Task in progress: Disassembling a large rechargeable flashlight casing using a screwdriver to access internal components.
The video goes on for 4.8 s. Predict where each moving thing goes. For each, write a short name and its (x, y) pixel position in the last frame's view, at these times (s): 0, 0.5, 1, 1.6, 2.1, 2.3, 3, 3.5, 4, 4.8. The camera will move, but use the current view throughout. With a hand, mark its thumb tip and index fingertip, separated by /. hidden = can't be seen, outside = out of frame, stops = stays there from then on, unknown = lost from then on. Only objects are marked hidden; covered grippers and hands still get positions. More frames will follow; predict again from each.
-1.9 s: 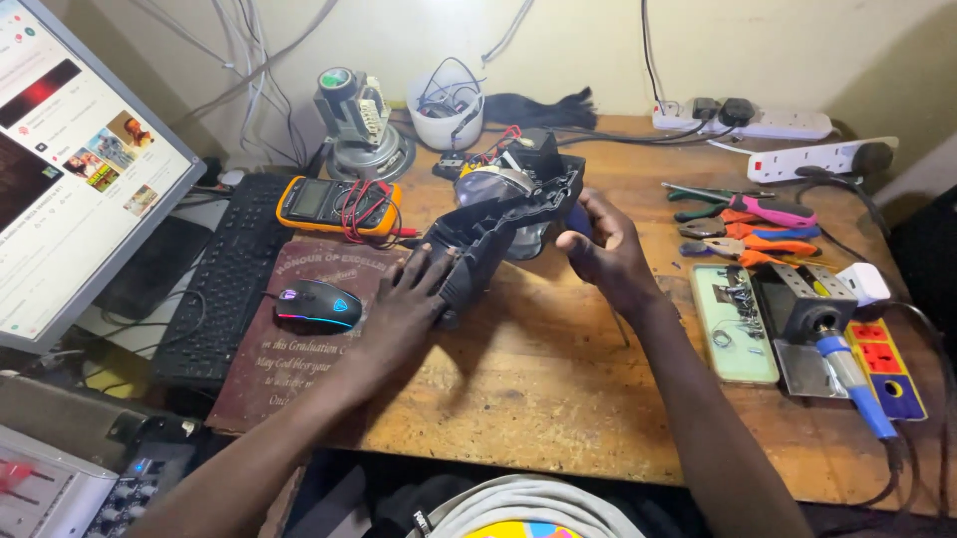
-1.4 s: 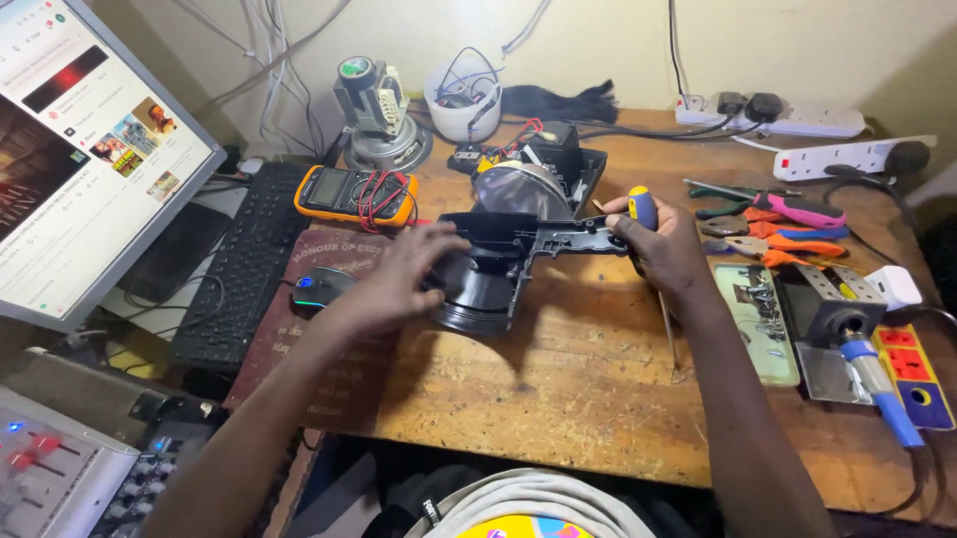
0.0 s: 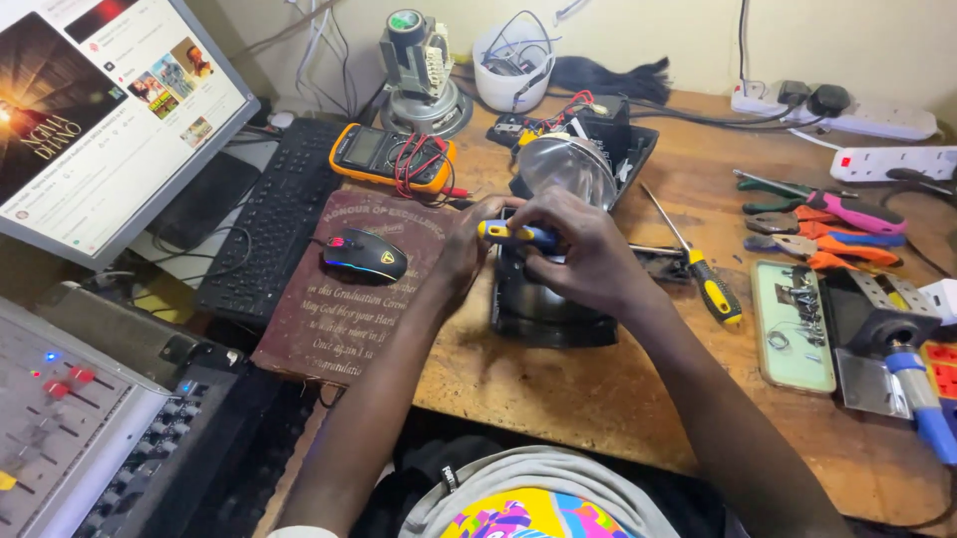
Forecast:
black flashlight casing half: (550, 299) (568, 276) (563, 282) (559, 277) (553, 274) (548, 274) (559, 267) (554, 263) (578, 260) (562, 275)
blue and yellow screwdriver: (519, 235) (667, 132) (636, 225) (712, 208) (704, 214) (703, 210) (605, 195) (650, 174) (527, 173) (653, 168)
left hand: (495, 201)/(522, 198) (528, 235)/(548, 200) (530, 225)/(552, 210) (529, 223)/(552, 206) (529, 223)/(552, 207) (528, 222)/(551, 207) (526, 227)/(549, 215) (533, 220)/(557, 209) (529, 219)/(547, 205) (522, 277)/(526, 224)
right hand: (525, 251)/(510, 227) (641, 156)/(705, 108) (583, 266)/(588, 300) (574, 250)/(575, 242) (566, 252)/(568, 243) (565, 251)/(566, 243) (532, 259)/(527, 256) (544, 247)/(548, 239) (513, 260)/(512, 264) (539, 246)/(539, 236)

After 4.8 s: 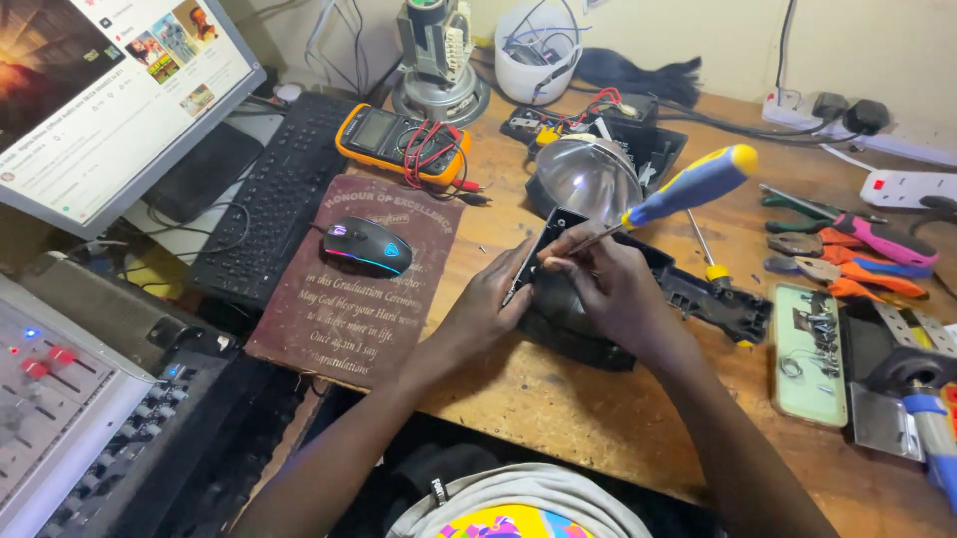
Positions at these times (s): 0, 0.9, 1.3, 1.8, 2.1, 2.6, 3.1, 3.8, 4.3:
black flashlight casing half: (577, 302) (591, 312) (599, 321) (599, 321) (599, 321) (599, 321) (576, 325) (574, 323) (581, 307)
blue and yellow screwdriver: (685, 190) (803, 176) (715, 168) (666, 231) stops
left hand: (530, 289)/(539, 234) (529, 265)/(543, 232) (485, 253)/(480, 252) (552, 226)/(571, 213) (574, 213)/(600, 202) (534, 219)/(547, 202) (556, 266)/(567, 239) stops
right hand: (553, 261)/(553, 251) (627, 227)/(615, 223) (708, 242)/(716, 224) (692, 209)/(709, 184) (576, 225)/(592, 202) (578, 240)/(585, 242) (572, 245)/(565, 240) (570, 255)/(571, 252) (599, 222)/(595, 219)

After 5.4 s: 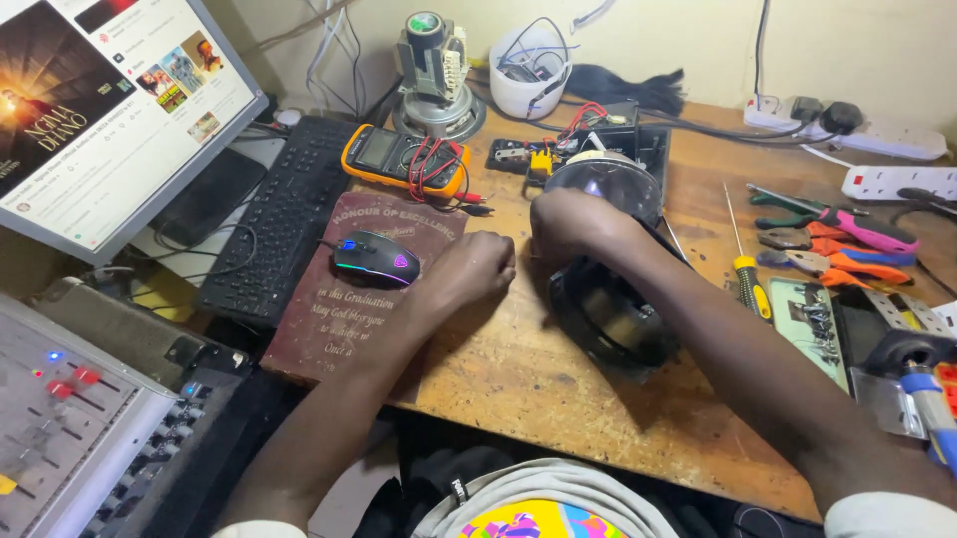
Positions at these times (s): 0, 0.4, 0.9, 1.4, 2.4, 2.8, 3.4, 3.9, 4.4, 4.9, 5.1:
left hand: (512, 276)/(502, 274) (505, 267)/(502, 262) (495, 274)/(499, 274) (496, 257)/(500, 258) (491, 229)/(494, 213) (527, 245)/(527, 229) (743, 274)/(752, 254) (891, 371)/(903, 367) (933, 397)/(946, 393) (939, 408)/(952, 404) (909, 387)/(946, 396)
right hand: (532, 255)/(548, 243) (539, 251)/(547, 238) (533, 248)/(535, 244) (509, 263)/(519, 255) (499, 232)/(511, 224) (544, 234)/(538, 226) (828, 284)/(837, 266) outside (930, 442)/(949, 417) outside outside

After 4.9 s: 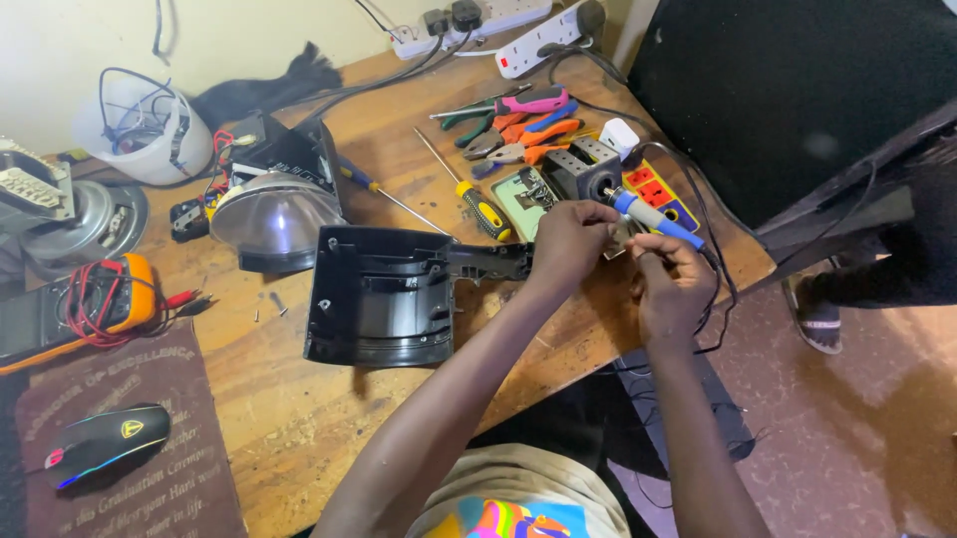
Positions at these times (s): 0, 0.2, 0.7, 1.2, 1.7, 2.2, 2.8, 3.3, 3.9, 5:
left hand: (615, 231)/(621, 222) (592, 228)/(616, 218) (514, 191)/(525, 182) (261, 249)/(262, 233) (207, 367)/(195, 364) (198, 369)/(201, 356) (216, 351)/(213, 357) (186, 361)/(182, 361) (189, 358)/(192, 352) (596, 242)/(582, 236)
right hand: (632, 249)/(637, 239) (632, 248)/(634, 237) (585, 242)/(582, 230) (301, 254)/(290, 244) (231, 361)/(237, 346) (245, 344)/(258, 325) (246, 356)/(247, 340) (254, 341)/(251, 321) (226, 355)/(237, 327) (612, 242)/(607, 224)

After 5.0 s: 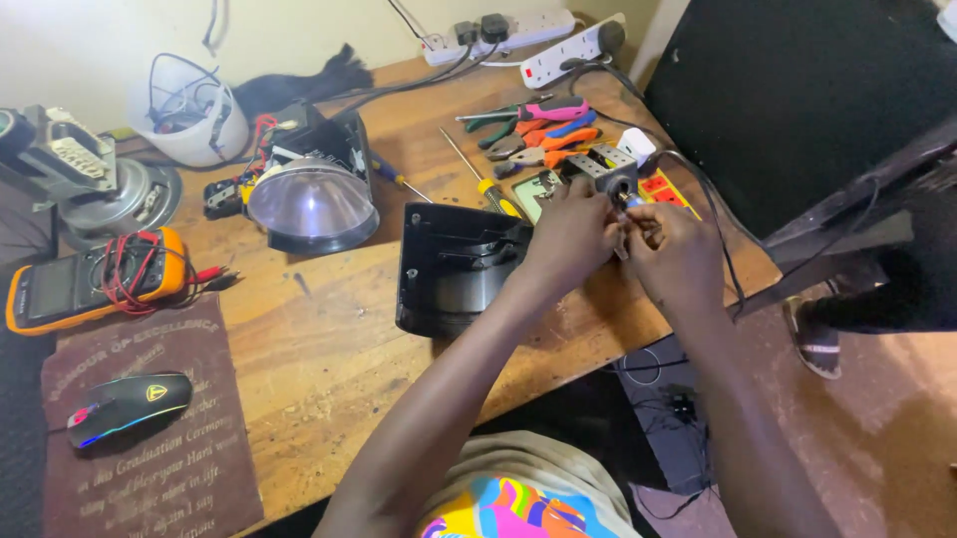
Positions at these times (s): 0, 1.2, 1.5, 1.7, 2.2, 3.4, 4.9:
black flashlight casing half: (459, 269) (457, 273) (416, 279) (402, 258) (449, 85) (387, 90) (387, 90)
flashlight body half with battery and wiring: (307, 142) (307, 142) (307, 142) (307, 142) (307, 142) (288, 183) (270, 260)
silver flashlight reflector: (309, 202) (309, 202) (309, 202) (309, 202) (309, 202) (349, 183) (309, 208)
yellow plastic trigger switch: (248, 191) (248, 191) (248, 191) (248, 191) (248, 191) (299, 235) (338, 271)
left hand: (618, 229)/(605, 224) (389, 252)/(389, 215) (341, 245)/(339, 199) (322, 211)/(309, 167) (192, 154)/(200, 143) (272, 248)/(276, 228) (334, 297)/(325, 291)
right hand: (635, 228)/(631, 211) (543, 254)/(525, 231) (493, 293)/(478, 228) (485, 285)/(467, 224) (507, 166)/(521, 132) (553, 252)/(537, 237) (350, 278)/(328, 268)

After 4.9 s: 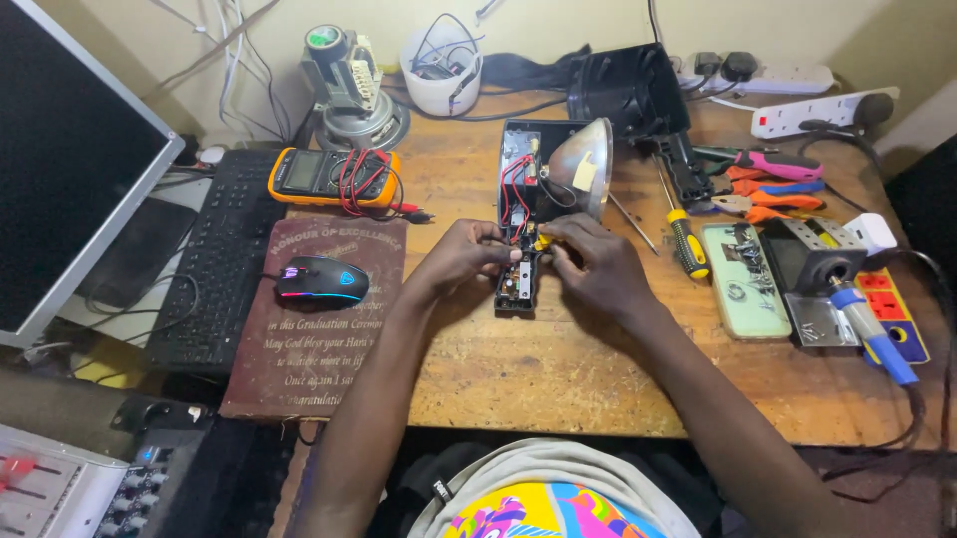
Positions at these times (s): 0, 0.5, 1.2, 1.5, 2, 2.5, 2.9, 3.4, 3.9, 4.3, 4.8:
flashlight body half with battery and wiring: (520, 206) (518, 210) (511, 219) (476, 238) (476, 238) (486, 212) (491, 205) (505, 192) (503, 201) (502, 206) (506, 209)
silver flashlight reflector: (580, 167) (580, 167) (580, 167) (580, 167) (580, 167) (580, 167) (559, 170) (565, 160) stops
yellow plastic trigger switch: (544, 239) (614, 228) (678, 246) (701, 253) (735, 262) stops
left hand: (536, 260)/(526, 252) (509, 267)/(498, 259) (484, 251)/(481, 251) (401, 204)/(399, 203) (340, 203)/(338, 195) (507, 201)/(476, 160) (522, 219)/(476, 146) (518, 210)/(500, 156) (501, 202)/(497, 169) (494, 207)/(479, 155) (495, 215)/(481, 154)
right hand: (555, 249)/(543, 233) (620, 230)/(620, 212) (734, 244)/(736, 228) (645, 184)/(638, 162) (415, 177)/(398, 162) (530, 136)/(522, 109) (567, 166)/(592, 134) (564, 170)/(597, 126) (590, 169)/(592, 140) stops

